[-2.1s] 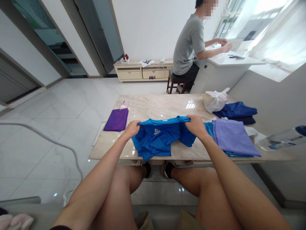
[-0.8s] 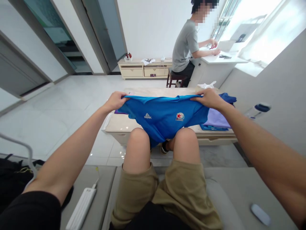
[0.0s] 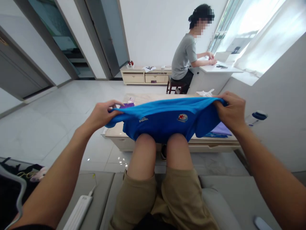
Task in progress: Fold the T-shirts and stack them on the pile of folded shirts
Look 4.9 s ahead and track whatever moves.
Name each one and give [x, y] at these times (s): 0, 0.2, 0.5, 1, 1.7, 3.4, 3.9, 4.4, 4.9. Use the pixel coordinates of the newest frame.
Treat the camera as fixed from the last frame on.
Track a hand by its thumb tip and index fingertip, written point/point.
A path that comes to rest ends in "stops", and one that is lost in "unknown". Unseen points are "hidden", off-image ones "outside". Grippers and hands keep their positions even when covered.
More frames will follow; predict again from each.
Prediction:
bright blue T-shirt with white logos: [164, 118] [161, 128] [164, 125] [163, 119] [161, 126] [161, 127] [163, 128] [162, 128] [160, 127]
left hand: [124, 111]/[123, 112] [125, 122]/[123, 126] [123, 121]/[126, 121] [115, 111]/[115, 114] [145, 119]/[142, 114] [132, 122]/[131, 120] stops
right hand: [210, 100]/[208, 102] [204, 111]/[204, 114] [210, 104]/[209, 109] [214, 100]/[215, 103] [176, 115]/[177, 110] [190, 119]/[194, 120] [188, 115]/[190, 117] unknown

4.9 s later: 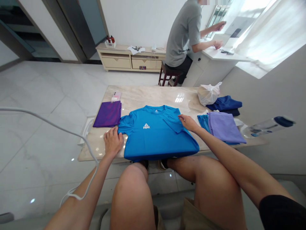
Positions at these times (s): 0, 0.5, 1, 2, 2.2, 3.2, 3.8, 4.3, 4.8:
bright blue T-shirt with white logos: [159, 133] [160, 133] [162, 133] [166, 132] [166, 132] [162, 137] [161, 130] [159, 109] [157, 116]
left hand: [120, 133]/[118, 127] [120, 132]/[119, 129] [129, 120]/[127, 120] [154, 128]/[154, 119] [156, 130]/[156, 121] [143, 126]/[139, 124] unknown
right hand: [178, 118]/[176, 117] [181, 130]/[178, 124] [196, 128]/[194, 126] [193, 127]/[189, 122] [179, 130]/[176, 123] [178, 122]/[181, 120] [181, 101]/[182, 100] [190, 85]/[188, 84] [185, 125]/[181, 124]

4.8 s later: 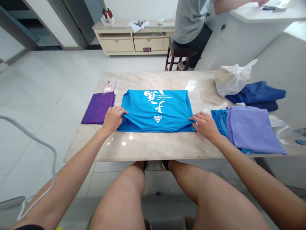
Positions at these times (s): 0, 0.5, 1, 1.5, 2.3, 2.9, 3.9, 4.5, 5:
bright blue T-shirt with white logos: [157, 111] [156, 115] [156, 113] [155, 111] [155, 113] [150, 118] [155, 122] [162, 135] [153, 136]
left hand: [122, 116]/[128, 116] [140, 124]/[143, 125] [151, 130]/[153, 132] [159, 130]/[158, 130] [155, 132]/[152, 132] [150, 142]/[152, 135] unknown
right hand: [193, 123]/[188, 121] [183, 120]/[179, 121] [170, 125]/[170, 127] [176, 119]/[175, 119] unknown

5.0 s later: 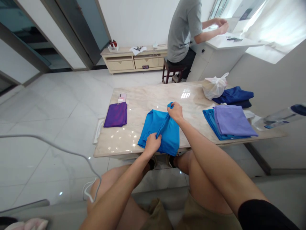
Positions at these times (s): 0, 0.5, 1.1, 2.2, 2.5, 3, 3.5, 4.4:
bright blue T-shirt with white logos: [161, 132] [159, 133] [157, 132] [163, 136] [165, 114] [167, 118] [163, 118] [167, 121]
left hand: [160, 135]/[161, 138] [144, 136]/[144, 135] [145, 130]/[142, 125] unknown
right hand: [169, 108]/[169, 106] [168, 114]/[167, 116] [171, 128]/[174, 129] [172, 128]/[176, 129] [179, 110]/[178, 113] [186, 100]/[183, 104] [184, 92]/[182, 98] [176, 103]/[177, 110]

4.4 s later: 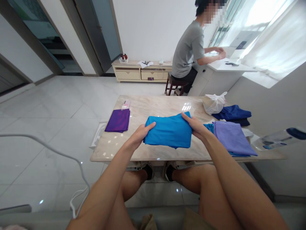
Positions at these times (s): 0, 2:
bright blue T-shirt with white logos: [168, 131] [262, 118]
left hand: [158, 123]/[158, 126] [169, 128]/[166, 129]
right hand: [178, 115]/[178, 121] [297, 108]/[291, 112]

